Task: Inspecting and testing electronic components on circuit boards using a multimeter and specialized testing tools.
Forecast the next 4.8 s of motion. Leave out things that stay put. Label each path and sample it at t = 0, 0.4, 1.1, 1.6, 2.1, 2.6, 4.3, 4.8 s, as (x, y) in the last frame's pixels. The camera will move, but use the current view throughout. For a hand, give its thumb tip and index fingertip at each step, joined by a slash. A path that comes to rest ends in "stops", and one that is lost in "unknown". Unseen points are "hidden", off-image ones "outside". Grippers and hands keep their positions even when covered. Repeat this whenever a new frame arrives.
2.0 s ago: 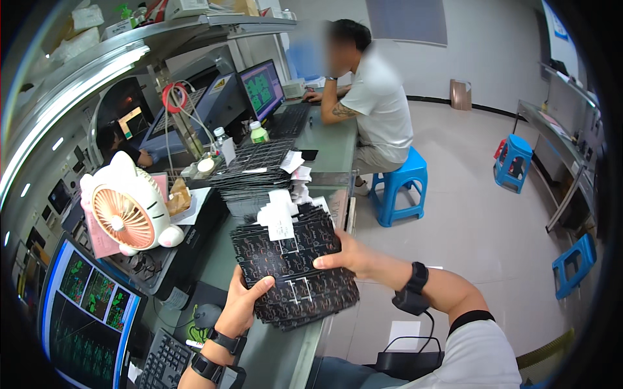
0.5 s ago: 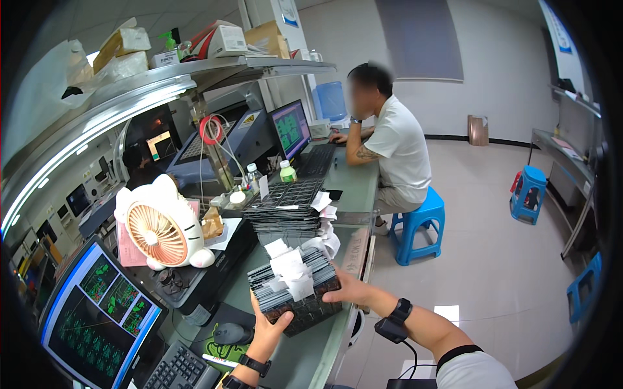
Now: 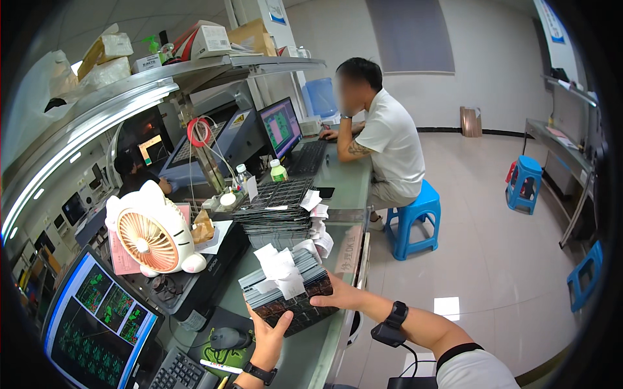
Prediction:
left hand: (288, 314)/(257, 292) (286, 310)/(263, 288) (278, 308)/(239, 285) (280, 310)/(240, 277) (279, 309)/(250, 280) (281, 310)/(241, 282) (286, 310)/(244, 286) (288, 311)/(257, 285)
right hand: (310, 302)/(309, 263) (312, 303)/(307, 264) (315, 304)/(310, 265) (316, 296)/(320, 251) (316, 285)/(308, 260) (318, 288)/(315, 228) (302, 292)/(302, 248) (319, 291)/(302, 249)

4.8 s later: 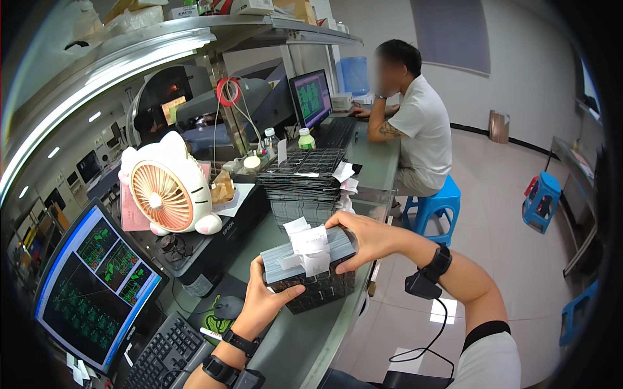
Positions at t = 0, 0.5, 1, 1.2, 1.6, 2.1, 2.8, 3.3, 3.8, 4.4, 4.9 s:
stack of black circuit boards with white labels: (310, 267) (307, 267) (306, 271) (312, 268) (342, 283) (336, 279) (329, 270) stops
left hand: (303, 287)/(272, 256) (305, 296)/(272, 261) (300, 312)/(280, 276) (298, 304)/(272, 265) (317, 271)/(302, 256) (335, 321)/(344, 294) (323, 350)/(336, 328) outside/(346, 363) outside/(349, 366) (172, 380)/(189, 367) (287, 244)/(280, 241)
right hand: (339, 270)/(326, 223) (341, 274)/(322, 236) (338, 272)/(320, 234) (342, 267)/(330, 230) (374, 275)/(368, 280) (371, 284)/(363, 290) (392, 358)/(391, 353) (392, 386)/(390, 372) outside/(419, 383) (447, 248)/(436, 244) (314, 162)/(316, 160)

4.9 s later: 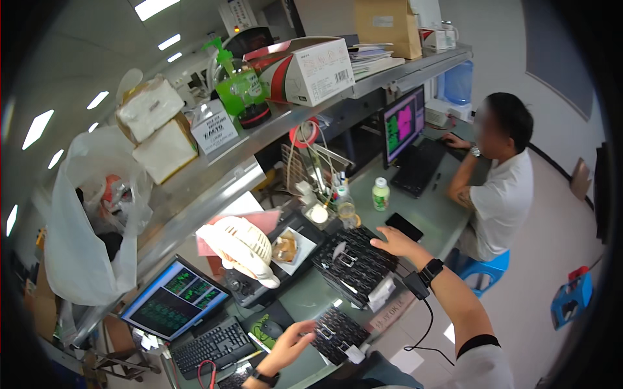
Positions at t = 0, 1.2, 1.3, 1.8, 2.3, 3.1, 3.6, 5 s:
uneven stack of black circuit boards with paper slips: (356, 260) (351, 277) (349, 278) (353, 273) (348, 283) (334, 328) (327, 341) (323, 345)
left hand: (311, 336)/(311, 323) (335, 285)/(342, 281) (335, 287)/(344, 283) (334, 276)/(338, 276) (336, 290)/(341, 285) (318, 340)/(326, 331) (311, 352)/(320, 344) (292, 361)/(301, 358)
right hand: (370, 244)/(377, 229) (352, 264)/(361, 248) (352, 266)/(360, 249) (355, 257)/(357, 252) (357, 268)/(360, 250) (338, 321)/(339, 294) (326, 334)/(325, 317) (317, 345)/(317, 323)

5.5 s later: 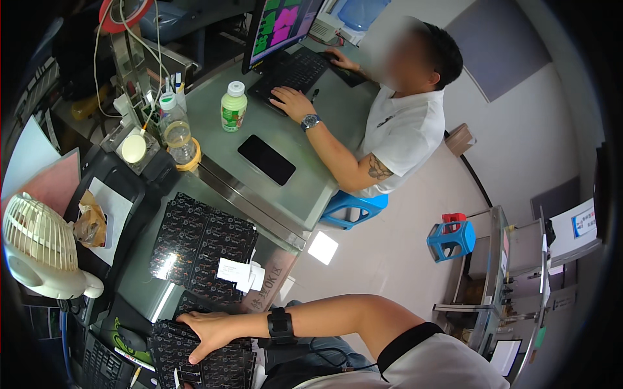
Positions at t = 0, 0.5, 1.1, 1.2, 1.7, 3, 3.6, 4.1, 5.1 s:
uneven stack of black circuit boards with paper slips: (202, 357) (205, 358) (205, 357) (205, 356) (208, 355) outside (190, 366) (202, 356) (221, 379)
right hand: (199, 362)/(181, 318) (198, 361)/(182, 317) (198, 360)/(182, 317) (198, 359)/(182, 317) (201, 354)/(189, 311) outside/(180, 349) (181, 364)/(178, 335) (245, 336)/(229, 307) (254, 381)/(233, 376)

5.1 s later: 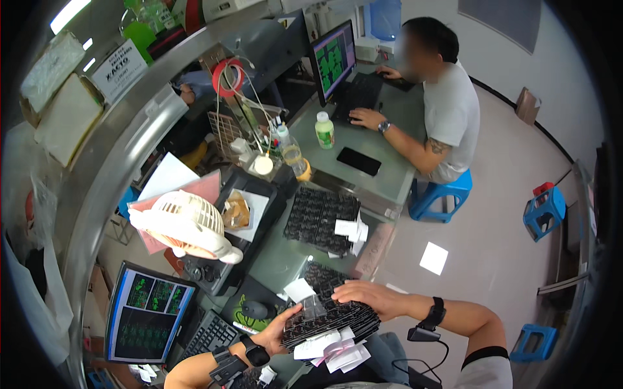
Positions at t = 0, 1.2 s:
uneven stack of black circuit boards with paper slips: (329, 322) (319, 289)
left hand: (300, 305)/(316, 315) (321, 320)/(272, 281)
right hand: (357, 321)/(340, 301) (345, 302)/(327, 261)

